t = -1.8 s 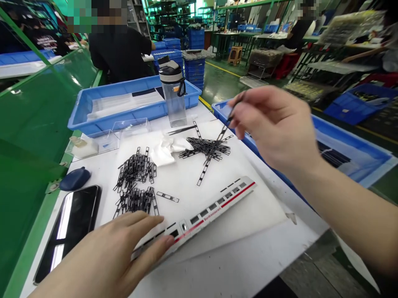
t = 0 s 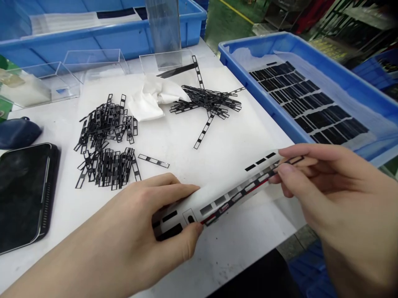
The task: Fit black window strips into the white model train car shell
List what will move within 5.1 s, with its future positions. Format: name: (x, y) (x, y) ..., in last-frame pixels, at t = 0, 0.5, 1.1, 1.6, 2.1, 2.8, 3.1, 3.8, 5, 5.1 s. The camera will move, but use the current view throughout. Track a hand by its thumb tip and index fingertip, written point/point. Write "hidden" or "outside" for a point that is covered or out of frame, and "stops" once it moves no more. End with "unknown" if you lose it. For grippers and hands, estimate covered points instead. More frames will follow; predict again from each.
white model train car shell: (205, 209) (206, 205) (209, 203) (207, 201) (213, 213) (232, 247) (234, 259) (238, 285) hidden (231, 266)
black slotted window frame strip: (254, 187) (250, 183) (248, 184) (242, 182) (254, 185) (286, 191) (283, 196) (304, 197) hidden (293, 189)
left hand: (198, 219)/(204, 212) (207, 215)/(202, 207) (210, 207)/(199, 204) (202, 206)/(200, 198) unknown
right hand: (279, 165)/(281, 153) (275, 165)/(278, 154) (278, 167)/(273, 158) (270, 163)/(264, 152) (267, 179)/(282, 179) (244, 282)/(244, 205) (241, 263)/(248, 220) unknown

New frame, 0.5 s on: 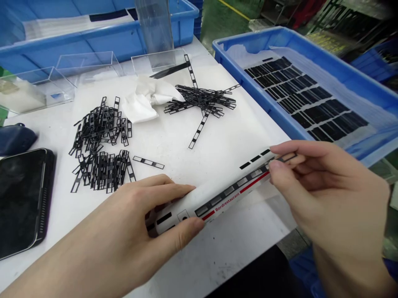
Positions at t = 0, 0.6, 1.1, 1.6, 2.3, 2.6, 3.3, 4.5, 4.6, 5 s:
white model train car shell: (202, 205) (204, 202) (202, 201) (208, 213) (223, 248) (222, 260) hidden hidden hidden (209, 272)
black slotted window frame strip: (246, 181) (244, 182) (237, 181) (248, 183) (277, 189) (271, 195) hidden hidden hidden (264, 178)
left hand: (202, 215)/(198, 207) (205, 207)/(196, 204) (197, 206)/(196, 198) unknown
right hand: (270, 163)/(273, 151) (274, 164)/(268, 155) (265, 161)/(260, 150) (262, 177)/(278, 176) (232, 285)/(232, 205) (228, 265)/(234, 221) unknown

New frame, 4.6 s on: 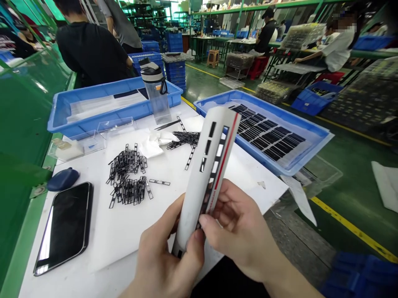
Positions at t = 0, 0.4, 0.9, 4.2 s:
white model train car shell: (198, 203) (194, 205) (197, 204) (180, 196)
black slotted window frame strip: (213, 172) (209, 170) (212, 175) (194, 178)
left hand: (195, 225)/(200, 195) (194, 220)/(199, 195) (196, 222)/(201, 195) (165, 202)/(175, 205)
right hand: (198, 220)/(200, 206) (200, 208)/(199, 198) (205, 193)/(208, 187) (233, 143)/(230, 148)

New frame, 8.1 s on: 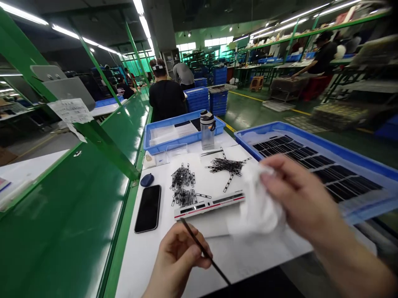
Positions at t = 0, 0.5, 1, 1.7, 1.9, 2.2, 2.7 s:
solid glossy black window strip: (205, 252) (218, 269) (226, 271) (218, 258) (218, 257) (221, 256) (231, 257)
white wiping cloth: (260, 203) (251, 289) (261, 289) (215, 261) (216, 262) (221, 268) (233, 275)
left hand: (198, 244)/(197, 237) (215, 270)/(213, 265) (216, 270)/(213, 264) (203, 252)/(217, 248) (199, 248)/(217, 244) (200, 246)/(219, 245) (208, 251)/(224, 252)
right hand: (254, 177)/(251, 177) (235, 275)/(235, 273) (238, 260)/(242, 269) (217, 267)/(207, 257) (220, 263)/(212, 259) (223, 265)/(218, 265) (236, 272)/(228, 272)

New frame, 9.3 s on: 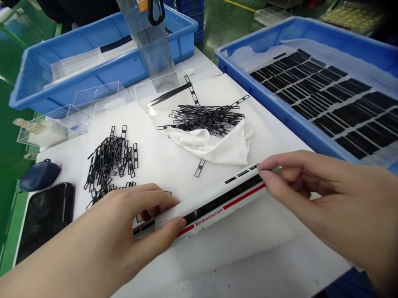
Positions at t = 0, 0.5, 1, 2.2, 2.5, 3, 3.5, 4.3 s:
white model train car shell: hidden (198, 216) (209, 252) hidden hidden outside hidden hidden
solid glossy black window strip: (223, 199) (225, 200) (241, 204) hidden outside outside outside hidden
right hand: (266, 174)/(263, 172) (254, 180)/(262, 154) (271, 188)/(284, 159) unknown

